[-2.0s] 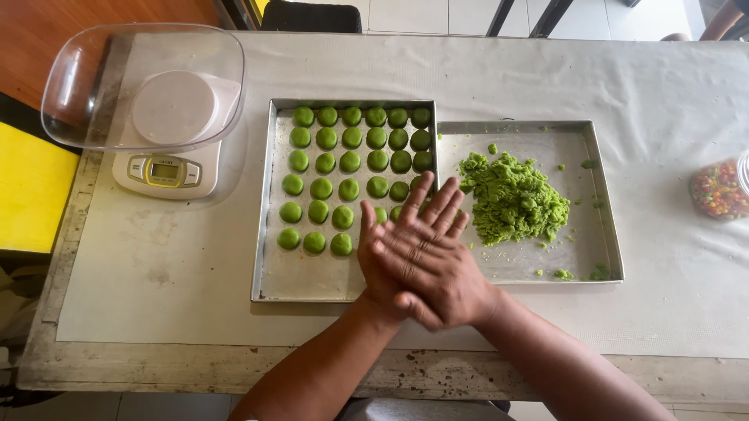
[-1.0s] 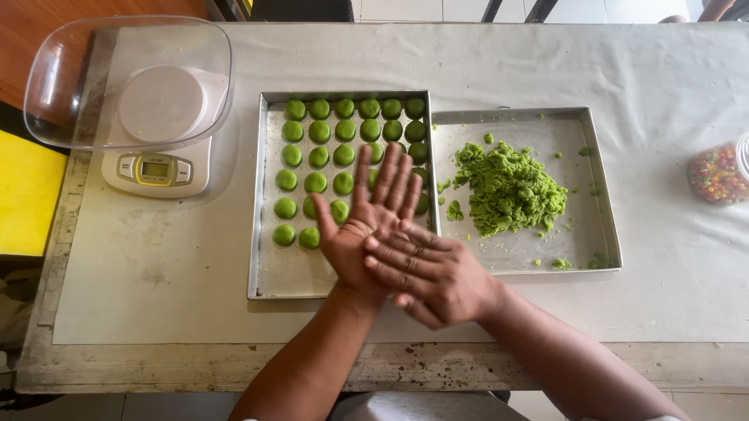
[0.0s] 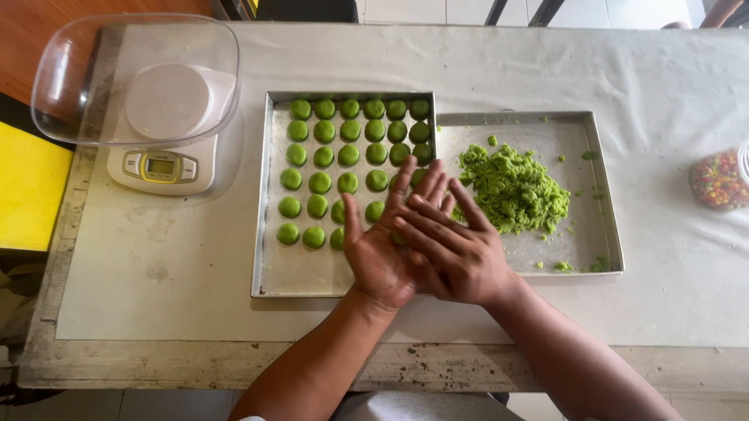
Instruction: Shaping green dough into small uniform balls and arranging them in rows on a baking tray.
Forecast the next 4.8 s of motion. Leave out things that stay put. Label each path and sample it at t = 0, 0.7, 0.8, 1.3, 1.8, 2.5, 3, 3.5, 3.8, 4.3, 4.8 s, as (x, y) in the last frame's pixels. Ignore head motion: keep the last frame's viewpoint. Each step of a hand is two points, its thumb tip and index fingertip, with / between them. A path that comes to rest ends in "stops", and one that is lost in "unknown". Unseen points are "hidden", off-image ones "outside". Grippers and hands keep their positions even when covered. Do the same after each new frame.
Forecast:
green dough ball: (399, 239) (399, 243) (399, 243) (391, 230) (383, 217) (392, 219) (384, 238) (389, 257) (409, 252) (459, 211) (457, 205)
left hand: (338, 194)/(410, 153) (354, 193)/(424, 158) (322, 191)/(390, 144) (338, 193)/(403, 150) (321, 180)/(386, 131) (329, 177)/(388, 133) (320, 180)/(379, 134) (323, 177)/(395, 133) (354, 174)/(414, 147) (465, 228)/(461, 200) (452, 210)/(453, 198)
right hand: (414, 261)/(394, 224) (421, 261)/(390, 224) (434, 277)/(403, 246) (404, 303)/(373, 270) (408, 273)/(378, 232) (411, 269)/(410, 210) (412, 268)/(390, 232) (400, 270)/(383, 237) (407, 261)/(411, 244) (445, 211)/(462, 197) (448, 215)/(468, 188)

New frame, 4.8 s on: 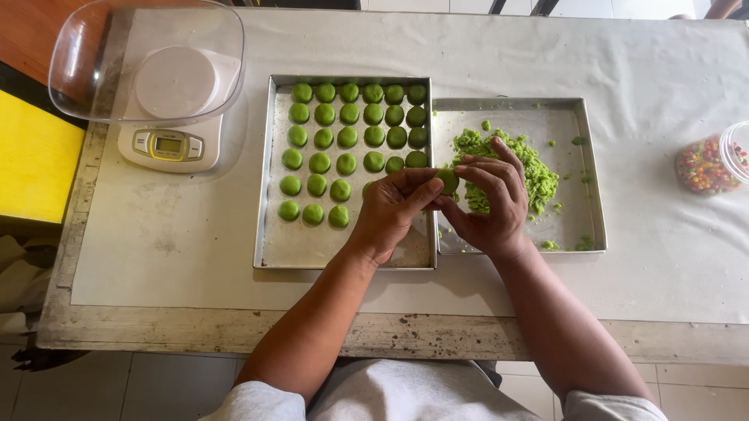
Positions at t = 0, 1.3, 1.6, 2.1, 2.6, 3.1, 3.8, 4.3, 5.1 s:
green dough ball: (446, 181) (436, 176) (432, 172) (433, 174) (430, 175) (437, 178) (432, 177) (439, 180) (444, 182)
left hand: (441, 185)/(443, 175) (433, 182)/(431, 167) (428, 177)/(426, 163) (431, 177)/(428, 159) (424, 172)/(423, 162) (432, 178)/(431, 164) (424, 172)/(422, 160) (430, 178)/(426, 165) (438, 186)/(434, 172)
right hand: (437, 191)/(456, 164) (432, 187)/(448, 164) (432, 186)/(448, 152) (429, 188)/(439, 154) (417, 186)/(434, 161) (427, 188)/(444, 159) (422, 192)/(439, 162) (431, 195)/(447, 156) (436, 191)/(452, 164)

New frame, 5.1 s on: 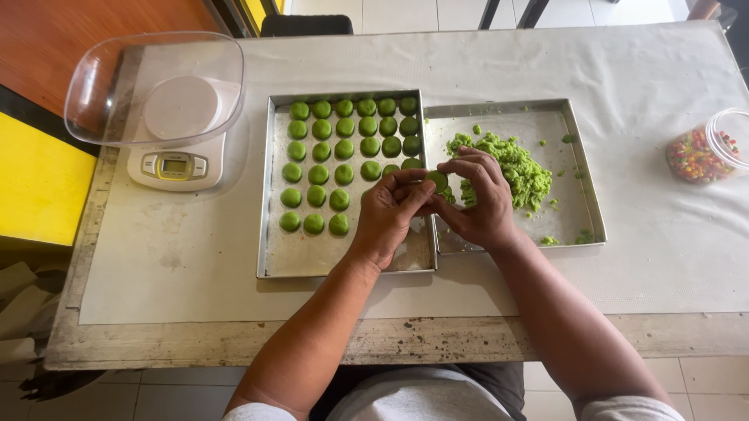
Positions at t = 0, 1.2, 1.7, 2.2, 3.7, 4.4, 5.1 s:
green dough ball: (437, 181) (362, 141) (339, 204) (424, 247) (284, 242) stops
left hand: (430, 186)/(426, 173) (353, 149)/(341, 132) (335, 217)/(327, 201) (425, 255)/(426, 241) (290, 252)/(279, 234) (400, 203)/(391, 179) (421, 195)/(418, 180)
right hand: (429, 191)/(443, 163) (566, 138)/(629, 110) (511, 150)/(516, 123) (506, 153)/(500, 133) (501, 155)/(487, 145) (498, 165)/(497, 147) (532, 164)/(535, 155)

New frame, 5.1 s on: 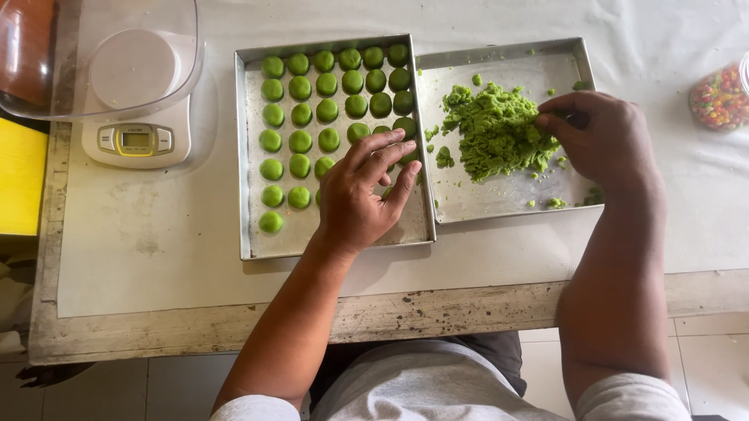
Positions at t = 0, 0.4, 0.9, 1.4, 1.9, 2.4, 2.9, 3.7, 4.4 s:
green dough ball: hidden hidden hidden (444, 122) (484, 117) (481, 119) (473, 127) (481, 118) (479, 127)
left hand: (416, 166)/(412, 148) (409, 171)/(407, 152) (408, 170)/(409, 153) (428, 185)/(431, 170) (493, 144)/(476, 114) (476, 134)/(473, 121) (475, 132)/(469, 128) (490, 151)/(467, 109) (471, 127)/(464, 123)
right hand: (539, 121)/(542, 109) (472, 76)/(476, 67) (444, 159)/(428, 133) (443, 121)/(435, 111) (493, 116)/(491, 102) (479, 141)/(480, 101) (481, 131)/(478, 116) (487, 120)/(488, 106) (470, 134)/(475, 107)

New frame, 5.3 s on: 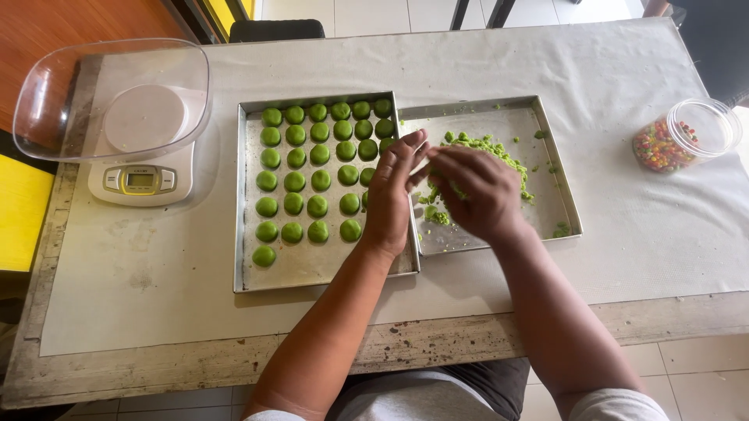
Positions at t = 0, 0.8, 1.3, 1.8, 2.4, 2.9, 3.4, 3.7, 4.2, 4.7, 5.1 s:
green dough ball: hidden hidden hidden hidden hidden (392, 189) (377, 193) (379, 192) (384, 190) (366, 202) (371, 196)
left hand: (407, 144)/(421, 131) (308, 162)/(369, 118) (312, 148)/(377, 114) (325, 154)/(385, 123) (332, 164)/(394, 129) (326, 164)/(389, 127) (292, 169)/(350, 115) (308, 172)/(364, 119) (304, 170)/(363, 120) (304, 162)/(356, 116) (305, 163)/(360, 119)
right hand: (433, 175)/(426, 160) (385, 217)/(363, 171) (391, 222)/(362, 187) (386, 240)/(356, 206) (387, 218)/(360, 184) (403, 199)/(382, 166) (407, 224)/(378, 193) (396, 226)/(364, 186) (411, 209)/(380, 180) (406, 236)/(364, 211) (404, 230)/(361, 211)

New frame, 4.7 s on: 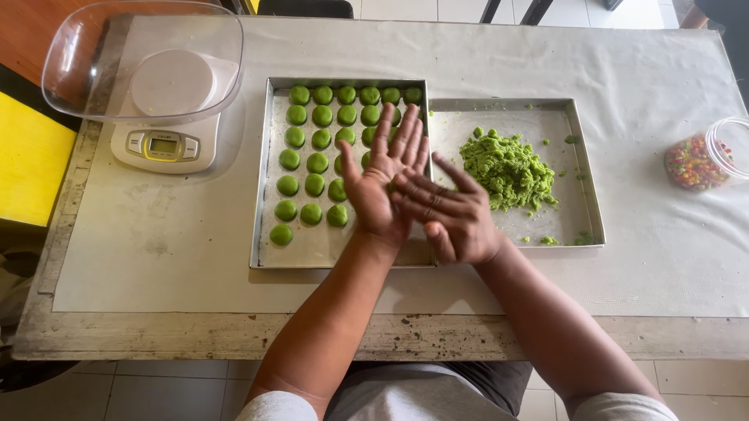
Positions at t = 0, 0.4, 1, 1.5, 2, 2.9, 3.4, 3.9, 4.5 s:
green dough ball: (393, 189) (399, 183) (408, 175) hidden hidden (401, 184) hidden hidden hidden
left hand: (334, 143)/(391, 100) (335, 144)/(395, 104) (335, 153)/(393, 110) (314, 156)/(363, 105) (351, 151)/(416, 115) (328, 152)/(386, 107) (349, 151)/(409, 115) (348, 151)/(408, 112) (333, 153)/(389, 108)
right hand: (433, 227)/(391, 198) (432, 221)/(389, 197) (437, 190)/(401, 159) (408, 222)/(372, 198) (418, 209)/(391, 168) (428, 218)/(403, 183) (405, 247)/(377, 200) (422, 199)/(391, 167) (407, 232)/(375, 200)

